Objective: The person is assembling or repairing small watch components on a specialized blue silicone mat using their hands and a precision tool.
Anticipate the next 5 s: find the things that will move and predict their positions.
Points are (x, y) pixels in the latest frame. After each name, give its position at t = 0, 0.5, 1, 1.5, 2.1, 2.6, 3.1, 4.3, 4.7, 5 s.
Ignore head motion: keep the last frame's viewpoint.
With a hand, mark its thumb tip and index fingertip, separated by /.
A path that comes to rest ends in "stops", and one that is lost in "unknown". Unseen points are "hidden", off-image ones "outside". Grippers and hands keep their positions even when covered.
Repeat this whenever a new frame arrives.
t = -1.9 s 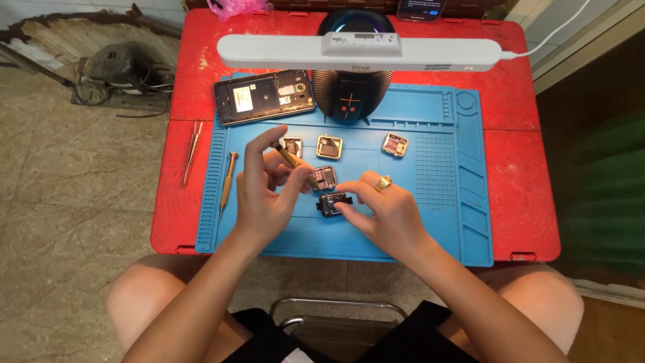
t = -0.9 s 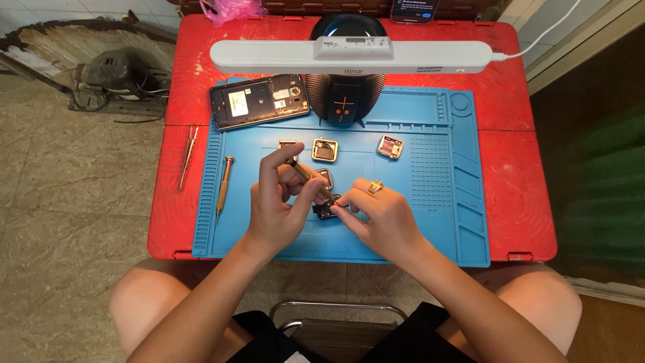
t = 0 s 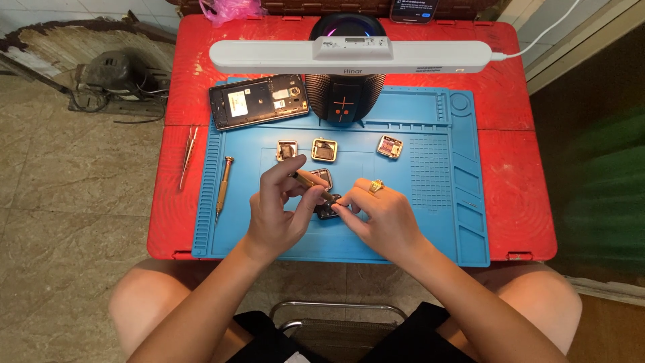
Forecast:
brass precision screwdriver: (312, 186) (312, 186) (317, 189) (322, 187) (323, 187) (323, 188) hidden (341, 193) stops
left hand: (318, 188)/(300, 158) (318, 188)/(300, 158) (323, 196)/(310, 166) (333, 189)/(326, 167) (333, 189)/(331, 168) (332, 190)/(332, 171) (339, 194)/(348, 181) (342, 191)/(357, 178) stops
right hand: (342, 203)/(344, 208) (341, 205)/(343, 208) (336, 213)/(340, 203) (339, 221)/(337, 197) stops

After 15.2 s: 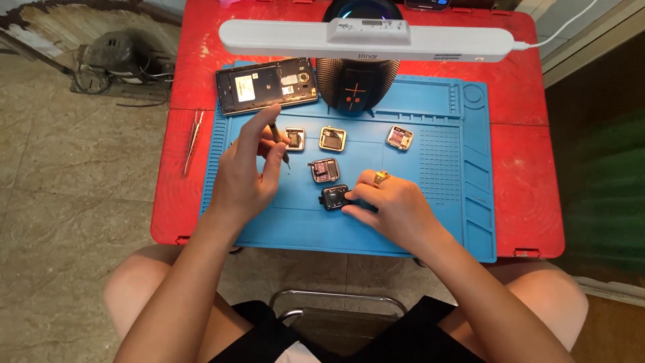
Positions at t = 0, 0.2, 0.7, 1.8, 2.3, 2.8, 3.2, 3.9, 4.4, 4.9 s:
brass precision screwdriver: (280, 145) (279, 148) (283, 146) (328, 168) (330, 171) (331, 176) (338, 181) (337, 182) hidden hidden
left hand: (281, 145)/(278, 108) (281, 150)/(278, 112) (285, 147)/(281, 112) (326, 167)/(314, 136) (329, 171)/(318, 142) (339, 180)/(338, 156) (345, 183)/(351, 163) (346, 184)/(350, 165) (356, 191)/(372, 184) (358, 192)/(372, 183)
right hand: (349, 206)/(354, 201) (348, 205)/(348, 197) (346, 204)/(346, 194) (349, 191)/(355, 194) (348, 191)/(355, 194) (353, 212)/(354, 187) (352, 208)/(351, 189) (352, 208)/(351, 187) (350, 207)/(357, 192) (351, 206)/(359, 193)

